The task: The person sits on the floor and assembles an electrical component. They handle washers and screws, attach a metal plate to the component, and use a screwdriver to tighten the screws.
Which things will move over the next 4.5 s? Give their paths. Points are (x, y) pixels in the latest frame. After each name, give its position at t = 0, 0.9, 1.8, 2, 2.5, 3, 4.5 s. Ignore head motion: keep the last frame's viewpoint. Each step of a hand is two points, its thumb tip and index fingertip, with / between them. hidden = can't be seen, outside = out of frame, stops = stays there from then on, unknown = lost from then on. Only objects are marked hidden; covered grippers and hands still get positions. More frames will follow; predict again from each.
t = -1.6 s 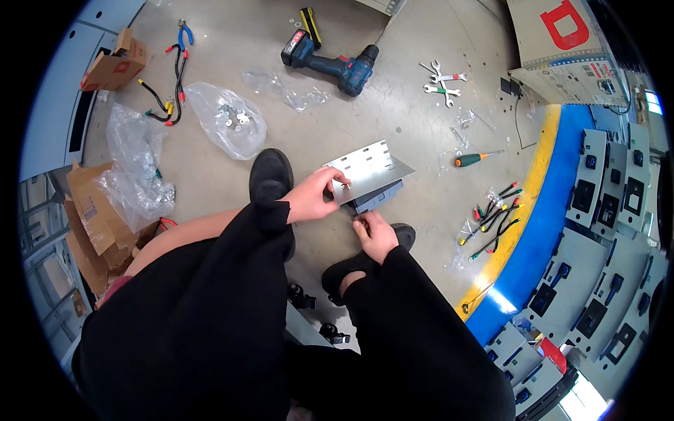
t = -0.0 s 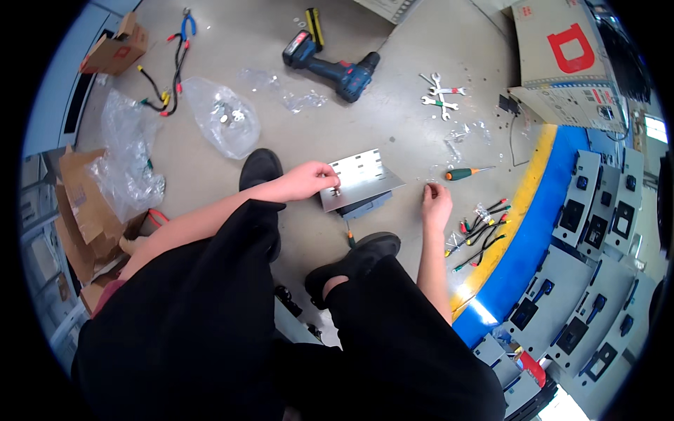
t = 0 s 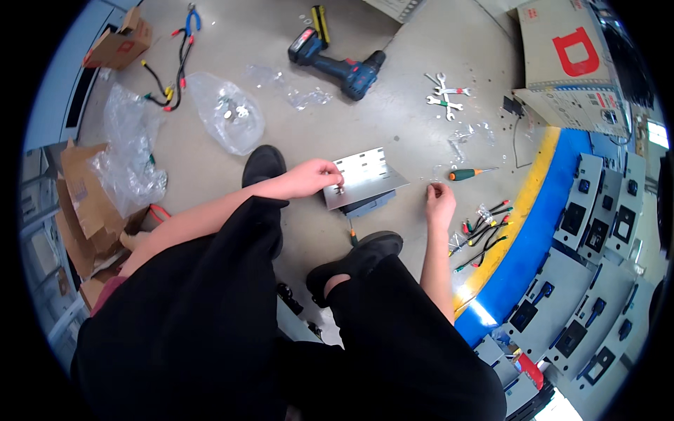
left hand: (341, 181)/(343, 185) (327, 199)/(338, 187) stops
right hand: (433, 187)/(435, 187) (356, 174)/(356, 170) (353, 189)/(354, 186) (352, 189)/(355, 186) (348, 190)/(351, 184) (335, 170)/(352, 184) (337, 175)/(358, 186)

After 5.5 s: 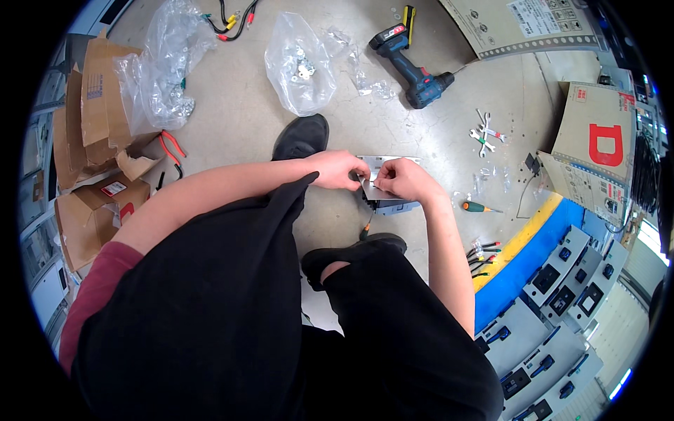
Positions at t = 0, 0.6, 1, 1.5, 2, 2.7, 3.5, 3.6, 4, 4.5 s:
gray circuit breaker with metal mounting plate: (390, 187) (390, 187) (390, 187) (390, 181) (387, 169) (361, 130) (366, 161) (363, 165) stops
thin screwdriver with green and orange handle: (365, 230) (365, 230) (365, 230) (367, 222) (350, 217) (386, 199) (416, 183) (417, 180) (419, 181) (413, 191)
left hand: (357, 187)/(367, 179) (352, 182)/(364, 177) (342, 142)/(354, 133) (375, 216)/(380, 183) (374, 201)/(376, 171) (360, 133)/(357, 124) (363, 155)/(360, 160) (366, 154)/(358, 164) (367, 160)/(362, 166) (369, 159)/(364, 166)
right hand: (377, 177)/(387, 182) (440, 207)/(431, 204) (420, 216)/(415, 212) (369, 208)/(382, 198) (346, 219)/(344, 211) (396, 176)/(379, 174) (401, 170)/(397, 162) (399, 169)/(398, 161) (398, 169)/(408, 163) (387, 181)/(403, 168)

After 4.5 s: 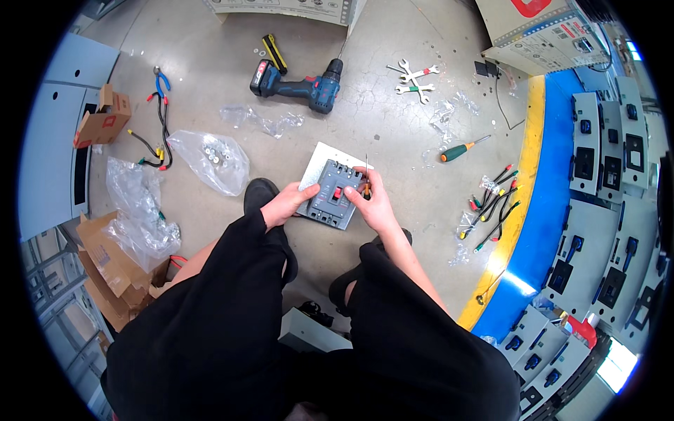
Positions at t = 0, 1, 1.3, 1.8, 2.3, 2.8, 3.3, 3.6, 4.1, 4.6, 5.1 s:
gray circuit breaker with metal mounting plate: (331, 188) (332, 200) (336, 203) (337, 191) (344, 197) (343, 202) (336, 209) (334, 212) (330, 221) stops
thin screwdriver with green and orange handle: (368, 186) (397, 197) (388, 226) (370, 223) (374, 226) (367, 223) (363, 226) (362, 224) (365, 232) stops
small metal nut: hidden hidden hidden hidden hidden hidden hidden hidden (304, 196) (332, 188) (345, 183)
left hand: (317, 184)/(326, 189) (319, 202)/(324, 193) (331, 217)/(328, 196) (328, 212)/(322, 182) (334, 223)/(321, 188) (334, 230)/(320, 190) (333, 239)/(316, 204) (335, 242)/(316, 219) (310, 173)/(327, 185) (324, 157)/(351, 163) (336, 189)/(346, 178)
right hand: (344, 191)/(355, 169) (390, 195)/(382, 191) (390, 225)/(380, 226) (368, 225)/(366, 223) (372, 227)/(369, 225) (366, 226)/(366, 225) (363, 229)/(363, 226) (365, 229)/(364, 225) (371, 221)/(374, 208) (348, 193)/(345, 183) (354, 192)/(353, 185)

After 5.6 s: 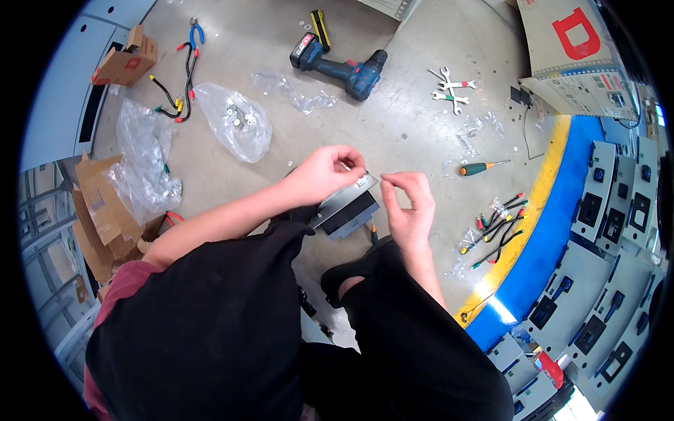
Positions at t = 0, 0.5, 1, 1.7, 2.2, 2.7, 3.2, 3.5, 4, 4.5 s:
small metal washer: hidden hidden hidden (431, 174) (403, 165) (390, 176) hidden hidden hidden hidden
left hand: (360, 174)/(360, 172) (357, 180)/(356, 183) (354, 183)/(353, 185) (355, 167)/(354, 173) (395, 170)/(400, 164) (381, 182)/(387, 174) (353, 177)/(350, 177) (356, 181)/(354, 181) (358, 182)/(354, 182) (359, 177)/(356, 175)
right hand: (387, 185)/(390, 178) (437, 180)/(432, 177) (443, 190)/(444, 188) (432, 178)/(435, 177) (406, 165)/(399, 164) (397, 177)/(388, 177) (412, 201)/(403, 197) (373, 234)/(381, 226) (371, 235)/(377, 228) (370, 235)/(376, 229)

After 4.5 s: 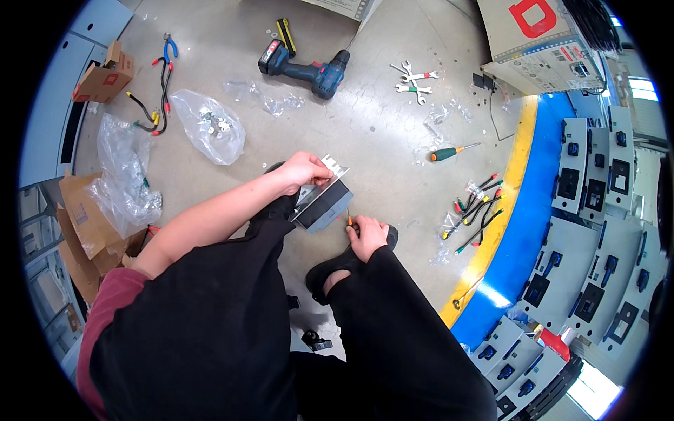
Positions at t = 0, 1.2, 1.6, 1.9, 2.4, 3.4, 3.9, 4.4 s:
thin screwdriver with green and orange handle: (350, 222) (365, 210) (368, 213) stops
left hand: (331, 173)/(328, 171) (327, 174)/(329, 166) (317, 169)/(321, 159) (314, 167)/(319, 157) (315, 167)/(319, 159) (327, 174)/(325, 168) stops
right hand: (349, 229)/(354, 224) (368, 222)/(365, 209) (365, 221)/(361, 208) (363, 221)/(361, 207) (364, 218)/(363, 212) (369, 218)/(367, 214) stops

